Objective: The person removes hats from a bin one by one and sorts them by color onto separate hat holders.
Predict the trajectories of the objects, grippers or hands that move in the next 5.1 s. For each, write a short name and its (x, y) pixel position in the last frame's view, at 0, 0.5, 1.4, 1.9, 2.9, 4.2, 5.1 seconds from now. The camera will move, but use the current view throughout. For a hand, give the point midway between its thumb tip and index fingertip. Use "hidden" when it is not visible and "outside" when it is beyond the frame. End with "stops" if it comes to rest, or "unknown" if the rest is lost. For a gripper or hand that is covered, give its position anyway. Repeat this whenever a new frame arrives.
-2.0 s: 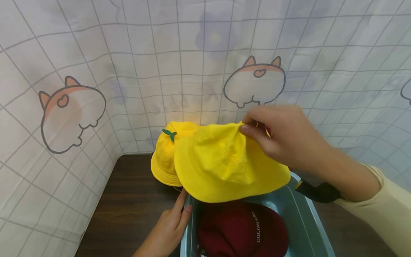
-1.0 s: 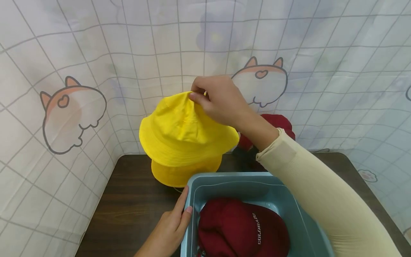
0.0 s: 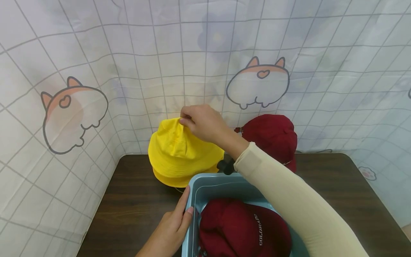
left hand: (194, 194) (191, 191) (151, 148) (152, 151) (155, 145) (160, 145) (152, 133)
right hand: (182, 123) (184, 116) (221, 143) (219, 152) (218, 162) (217, 170) (222, 160)

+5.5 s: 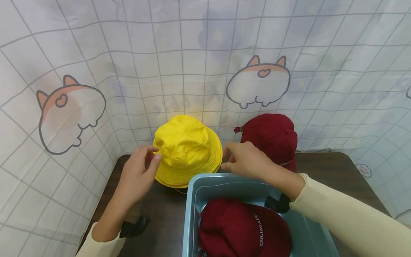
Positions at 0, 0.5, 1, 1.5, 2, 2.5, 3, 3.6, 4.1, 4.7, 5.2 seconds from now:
dark red baseball cap: (243, 229) (243, 229) (243, 229) (232, 239) (232, 241) (233, 234) (238, 228) (252, 207) (285, 147) (291, 108) (275, 121)
left hand: (161, 153) (186, 185) (192, 195) stops
right hand: (222, 163) (217, 196) (216, 218) (219, 222) (219, 219) (227, 215) (241, 205) (273, 180) (315, 114) (316, 79) (289, 90)

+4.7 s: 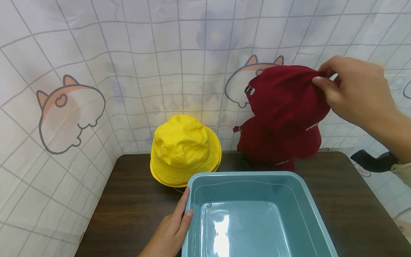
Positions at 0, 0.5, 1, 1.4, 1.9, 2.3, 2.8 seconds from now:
dark red baseball cap: (288, 107) (272, 120) (274, 135) (274, 140) stops
left hand: (192, 194) (192, 194) (192, 194) (194, 195) (206, 161) (231, 115) (247, 117)
right hand: (313, 78) (287, 90) (285, 109) (285, 121) (287, 129) (310, 128) (293, 162)

